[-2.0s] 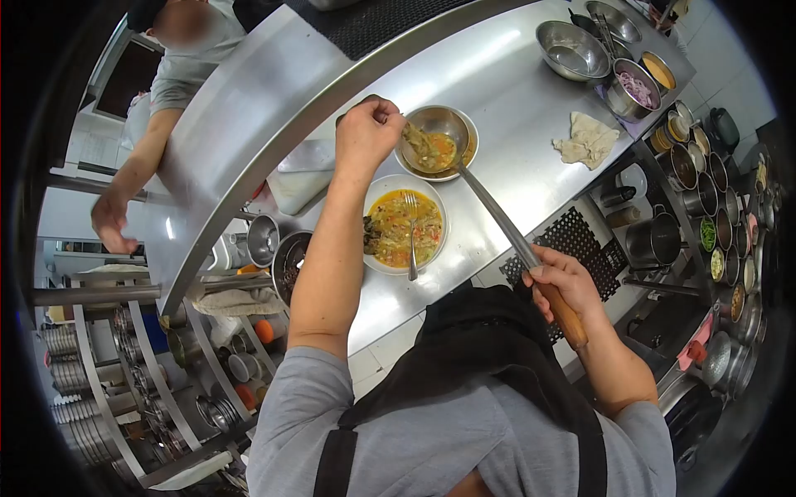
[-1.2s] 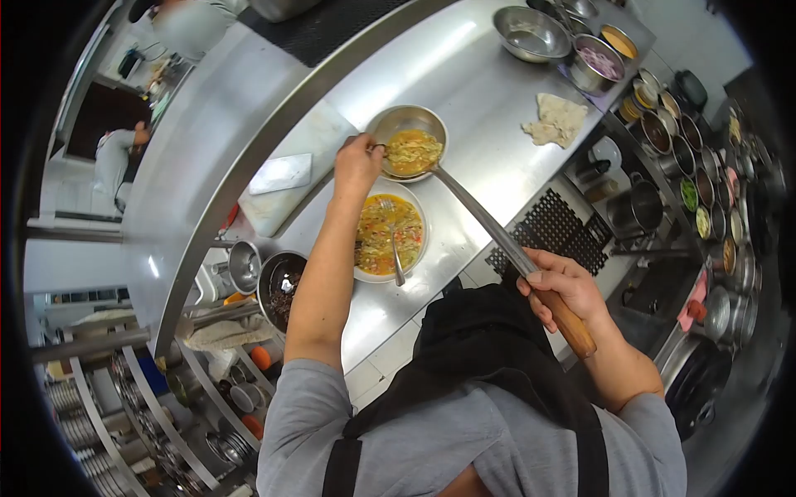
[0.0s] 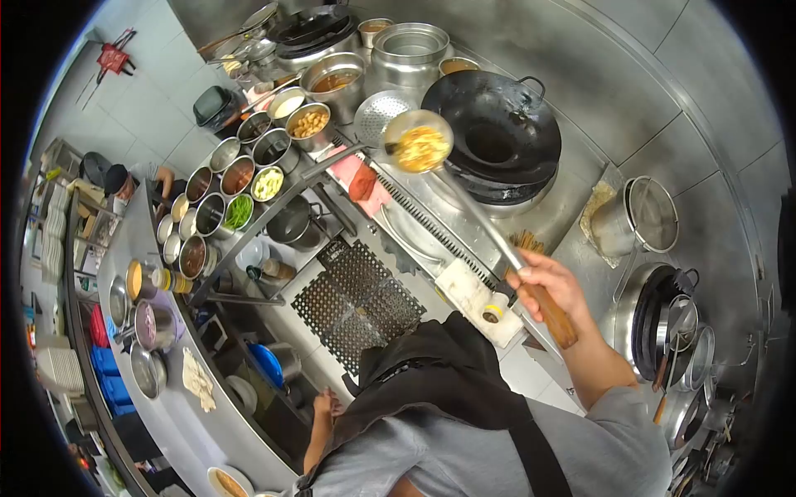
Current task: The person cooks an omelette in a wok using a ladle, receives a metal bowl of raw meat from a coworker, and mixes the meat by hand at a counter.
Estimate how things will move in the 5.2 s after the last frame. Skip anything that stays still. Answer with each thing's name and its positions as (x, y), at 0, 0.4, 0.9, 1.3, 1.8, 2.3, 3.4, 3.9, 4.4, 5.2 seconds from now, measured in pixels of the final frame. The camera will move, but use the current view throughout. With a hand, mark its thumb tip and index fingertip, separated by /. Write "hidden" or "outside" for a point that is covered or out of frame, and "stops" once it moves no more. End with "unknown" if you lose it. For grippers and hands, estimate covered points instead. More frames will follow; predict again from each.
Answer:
long metal ladle with wooden handle: (483, 221) (510, 164) (519, 159) (517, 169) (510, 176) (495, 178) (518, 187) (516, 184) (527, 178) (537, 194)
egg-coated eggplant omelette: (420, 148) (475, 116) (472, 123) (475, 132) (480, 140) (488, 142) stops
left hand: (328, 385)/(336, 392) (311, 314)/(316, 323) (294, 301)/(299, 312) (317, 310)/(320, 319) (329, 317)/(332, 325) (328, 332)/(332, 340) (328, 335)/(328, 339) (336, 357)/(333, 361) (329, 351)/(331, 356) (342, 364)/(341, 367)
right hand: (526, 272)/(508, 254) (521, 188)/(527, 186) (519, 196)/(529, 180) (524, 222)/(533, 199) (519, 226)/(525, 201) (503, 226)/(509, 201) (523, 234)/(529, 208) (523, 227)/(528, 202) (533, 217)/(537, 194) (536, 249)/(547, 227)

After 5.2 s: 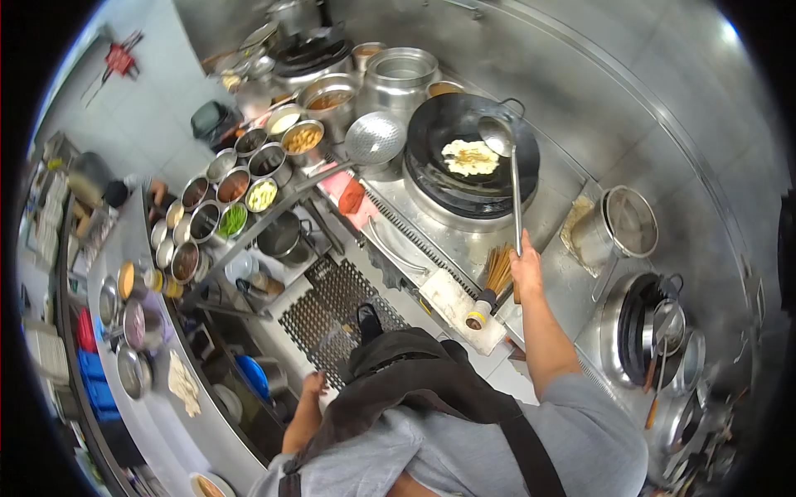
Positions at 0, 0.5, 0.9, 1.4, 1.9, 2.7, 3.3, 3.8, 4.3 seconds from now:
long metal ladle with wooden handle: (516, 199) (481, 104) (444, 81) (399, 62) (421, 40) (571, 212) (521, 270) (549, 273) (521, 273)
left hand: (327, 373)/(326, 376) (320, 361)/(321, 369) (283, 278)/(286, 284) (269, 275)/(272, 280) (254, 289)/(254, 293) (320, 325)/(318, 326) (303, 360)/(304, 365) (330, 422)/(336, 425) (387, 472)/(388, 468)
right hand: (517, 252)/(527, 230) (485, 144)/(496, 126) (459, 85)/(458, 84) (402, 80)/(403, 82) (426, 44)/(427, 46) (557, 238)/(570, 230) (502, 300)/(518, 288) (523, 273)/(523, 276) (543, 318)/(530, 301)

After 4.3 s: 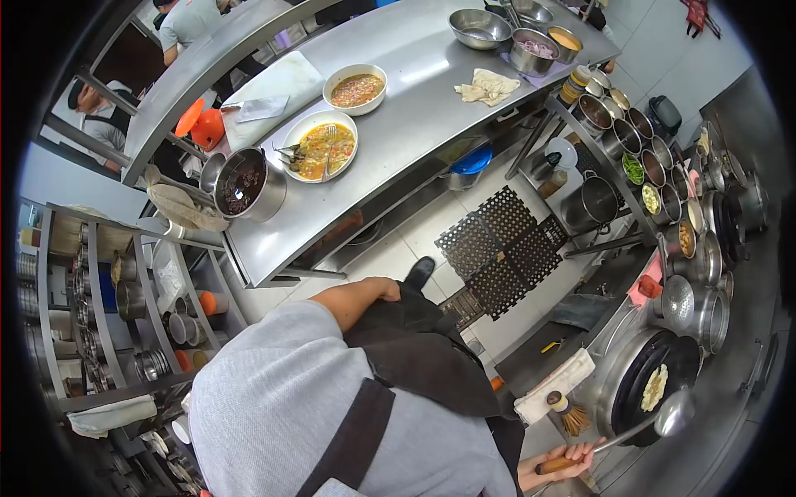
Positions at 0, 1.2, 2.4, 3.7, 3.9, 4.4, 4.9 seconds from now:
long metal ladle with wooden handle: (618, 439) (364, 94) (358, 111) (358, 85) (355, 90) (405, 137) (625, 368)
left hand: (391, 299)/(391, 298) (332, 206)/(329, 196) (333, 207)/(331, 197) (338, 209)/(334, 197) (340, 210)/(336, 197) (347, 214)/(343, 202) (352, 213)/(350, 200)
right hand: (577, 460)/(591, 447) (384, 140)/(386, 107) (363, 147)/(376, 129) (361, 119)/(374, 113) (358, 121)/(369, 117) (405, 181)/(409, 163) (582, 418)/(595, 393)

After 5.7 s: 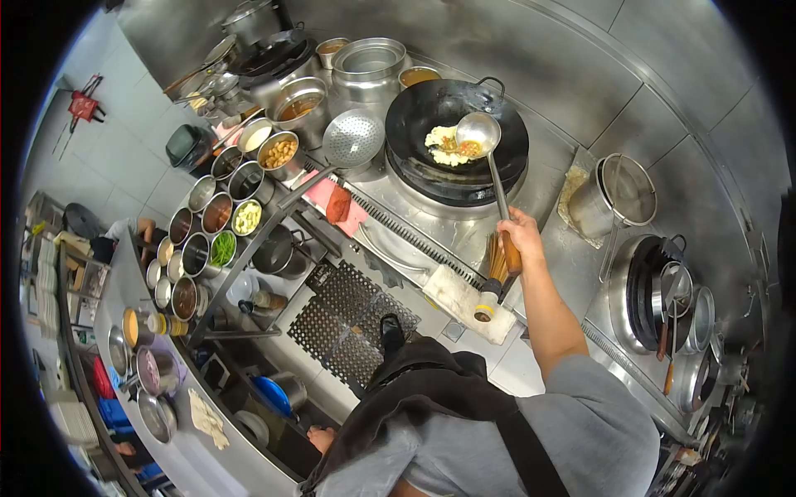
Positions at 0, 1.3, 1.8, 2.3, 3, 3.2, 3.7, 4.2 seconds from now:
long metal ladle with wooden handle: (498, 186) (495, 167) (505, 155) (480, 183) (484, 167) (477, 175) (535, 202) (518, 261)
left hand: (325, 429)/(316, 425) (296, 348)/(290, 345) (299, 356)/(295, 356) (309, 325)/(309, 323) (305, 321)/(304, 320) (311, 316)/(311, 316) (301, 340)/(299, 339) (338, 304)/(336, 305)
right hand: (501, 226)/(504, 207) (479, 196)/(489, 180) (496, 220)/(508, 185) (479, 232)/(487, 212) (487, 224)/(502, 196) (480, 226)/(488, 196) (514, 243)/(534, 229) (505, 312)/(522, 293)

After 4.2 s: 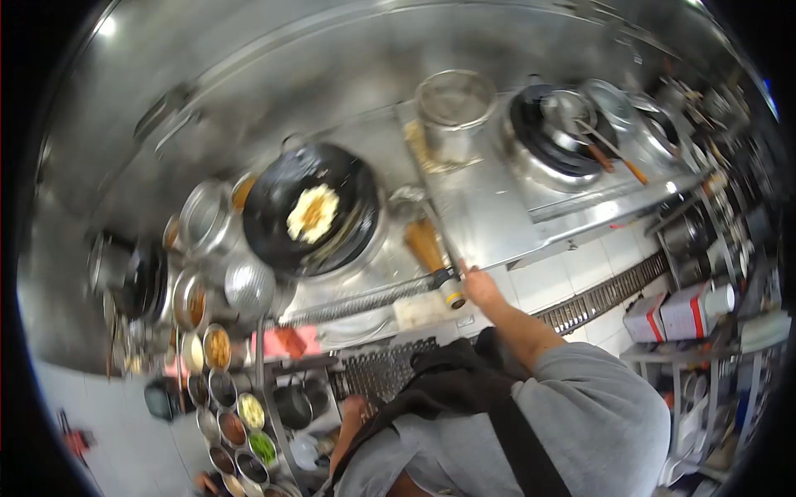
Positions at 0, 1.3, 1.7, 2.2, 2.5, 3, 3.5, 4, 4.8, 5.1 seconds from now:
left hand: (365, 399)/(365, 401) (661, 155)/(658, 154) (623, 101)/(622, 100) (648, 115)/(648, 115) (646, 90)/(645, 85) (635, 58)/(630, 52) (700, 119)/(701, 110) (761, 264)/(765, 264) (771, 312)/(770, 318) (770, 317)/(768, 323)
right hand: (468, 283)/(464, 258) (640, 334)/(637, 334) (693, 268)/(692, 270) (693, 303)/(691, 306) (700, 272)/(698, 274) (702, 255)/(699, 257) (706, 275)/(704, 278) (718, 330)/(715, 336) (761, 297)/(760, 300) (656, 309)/(652, 314)

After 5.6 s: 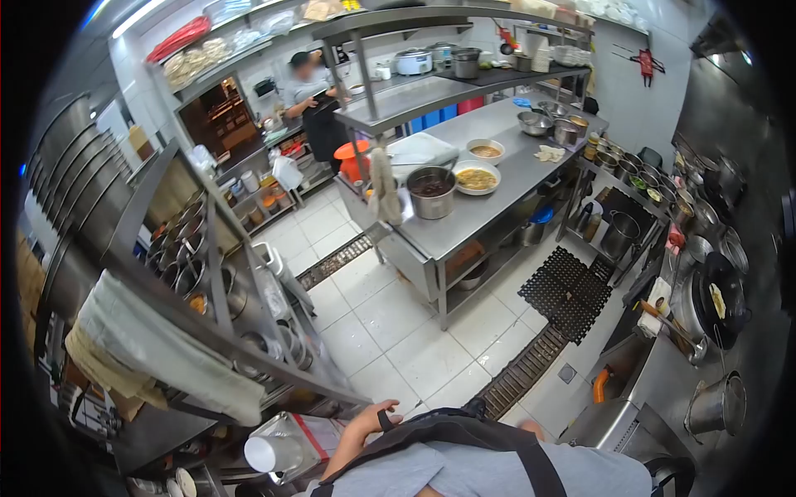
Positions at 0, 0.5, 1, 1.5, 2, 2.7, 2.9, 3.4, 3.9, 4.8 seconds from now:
small folded red cloth: (677, 237) (677, 237) (677, 237) (677, 237) (677, 237) (677, 237) (677, 237) (679, 241) (701, 242) (703, 243)
left hand: (399, 415)/(393, 401) (466, 319)/(461, 306) (520, 261)/(517, 254) (580, 201)/(580, 198) (545, 236)/(538, 239) (654, 206)/(652, 208) (680, 227)/(681, 227) (679, 244)/(683, 242) (707, 246)/(704, 249) (706, 246)/(708, 250)
right hand: (515, 432)/(519, 430) (572, 350)/(573, 348) (587, 372)/(588, 377) (617, 280)/(617, 282) (642, 231)/(641, 233) (650, 251)/(651, 256) (643, 264)/(644, 270) (619, 297)/(617, 303) (638, 289)/(635, 296) (618, 296)/(615, 302)

